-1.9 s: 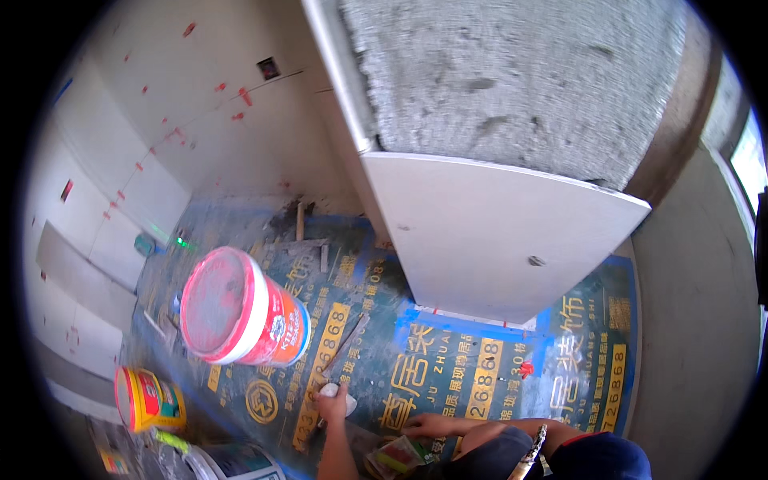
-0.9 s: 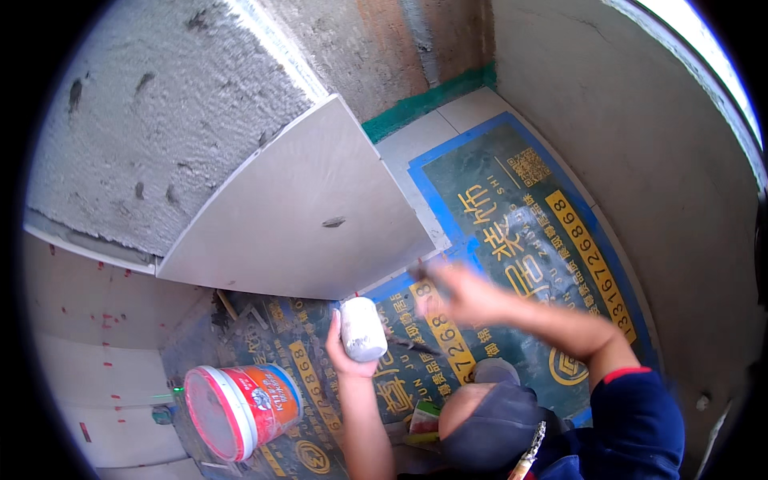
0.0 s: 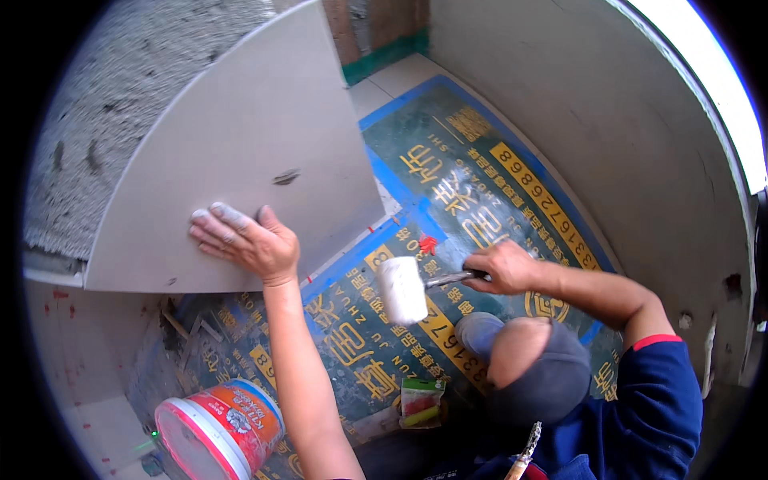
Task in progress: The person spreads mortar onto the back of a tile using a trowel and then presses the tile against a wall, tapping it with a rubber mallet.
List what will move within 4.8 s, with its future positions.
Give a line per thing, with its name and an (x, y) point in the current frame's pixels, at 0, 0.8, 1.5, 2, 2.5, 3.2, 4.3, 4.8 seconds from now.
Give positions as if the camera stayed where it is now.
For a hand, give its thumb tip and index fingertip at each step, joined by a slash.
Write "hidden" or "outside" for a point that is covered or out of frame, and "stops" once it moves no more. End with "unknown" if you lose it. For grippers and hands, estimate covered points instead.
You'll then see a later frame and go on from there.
white rubber mallet with black handle: (407, 289) (375, 281) (331, 268) (403, 277) (395, 245) (384, 236) (366, 252) (364, 273)
left hand: (269, 206)/(211, 202) (235, 256)/(189, 271) (265, 228)/(211, 245) (210, 266)/(198, 287) (216, 247)/(201, 270) (218, 246)/(203, 277) (306, 185)/(292, 229) (308, 185)/(293, 228)
right hand: (468, 283)/(479, 272) (418, 246)/(423, 232) (391, 245)/(397, 230) (444, 249)/(455, 223) (407, 231)/(422, 205) (414, 216)/(430, 189) (406, 228)/(413, 206) (392, 228)/(400, 211)

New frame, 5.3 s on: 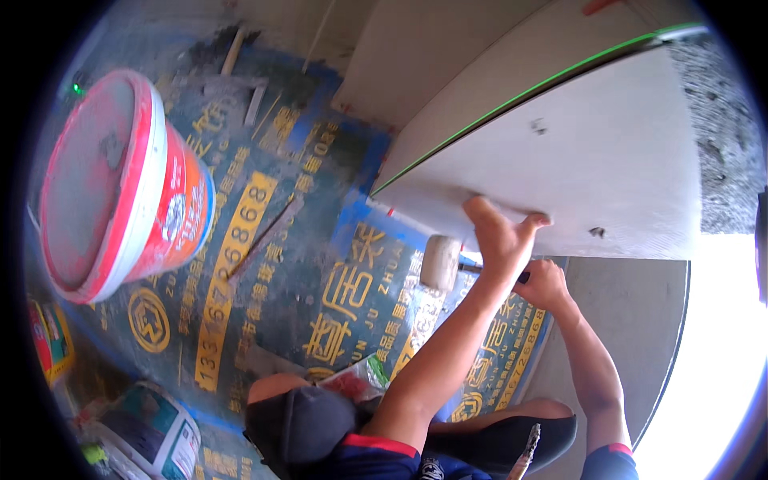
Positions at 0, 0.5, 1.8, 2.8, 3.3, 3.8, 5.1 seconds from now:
white rubber mallet with black handle: (443, 264) (563, 309) (666, 354) (618, 286) (477, 350) (431, 265) (462, 353)
left hand: (541, 217)/(489, 201) (524, 162)/(474, 142) (552, 110)/(480, 57) (551, 106)/(487, 58) (482, 153)/(433, 131) (492, 156)/(446, 128) (503, 149)/(475, 112)
right hand: (506, 276)/(517, 273) (563, 330)/(571, 332) (608, 295)/(611, 289) (591, 284)/(595, 277) (536, 351)/(552, 344) (515, 293)/(528, 288) (429, 347)/(434, 344)

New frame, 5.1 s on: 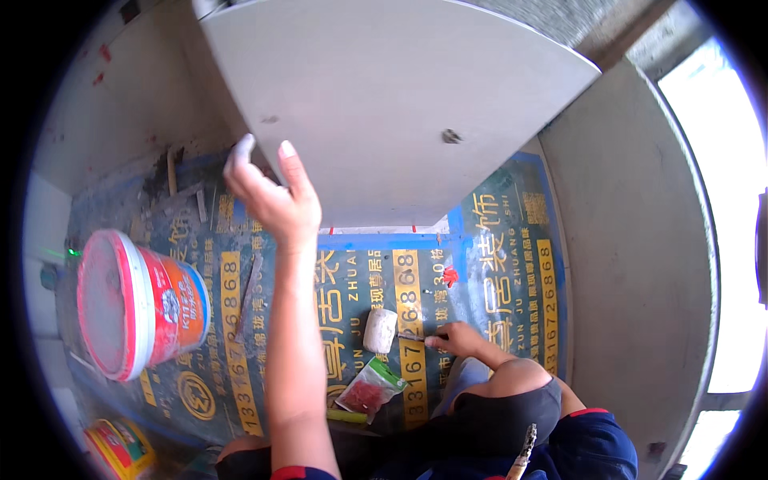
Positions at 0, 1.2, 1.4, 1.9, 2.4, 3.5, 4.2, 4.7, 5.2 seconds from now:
white rubber mallet with black handle: (383, 331) (411, 345) (411, 345) (411, 345) (387, 343) (314, 271) (396, 320) (309, 279) (313, 275)
left hand: (291, 145)/(257, 137) (581, 77)/(575, 14) (600, 79)/(599, 21) (580, 79)/(574, 3) (252, 112)/(221, 117) (293, 109)/(272, 115) (281, 145)/(268, 156) (287, 169)/(296, 164) (290, 169)/(296, 163)
right hand: (428, 335)/(436, 331) (414, 230)/(418, 221) (420, 225)/(426, 216) (412, 230)/(415, 229) (416, 342)/(426, 332) (500, 209)/(522, 190) (511, 291)/(535, 274) (429, 255)/(447, 247) (428, 244)/(439, 236)

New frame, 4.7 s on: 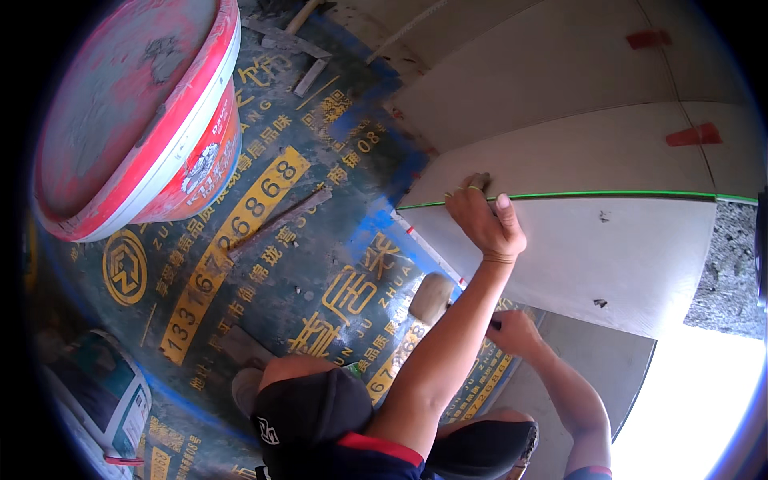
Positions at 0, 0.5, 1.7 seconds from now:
white rubber mallet with black handle: (433, 300) (431, 294) (618, 332)
left hand: (506, 196)/(490, 181) (506, 196)/(489, 179) (589, 185)/(578, 163)
right hand: (484, 324)/(494, 325) (490, 317)/(495, 314) (611, 366)/(624, 370)

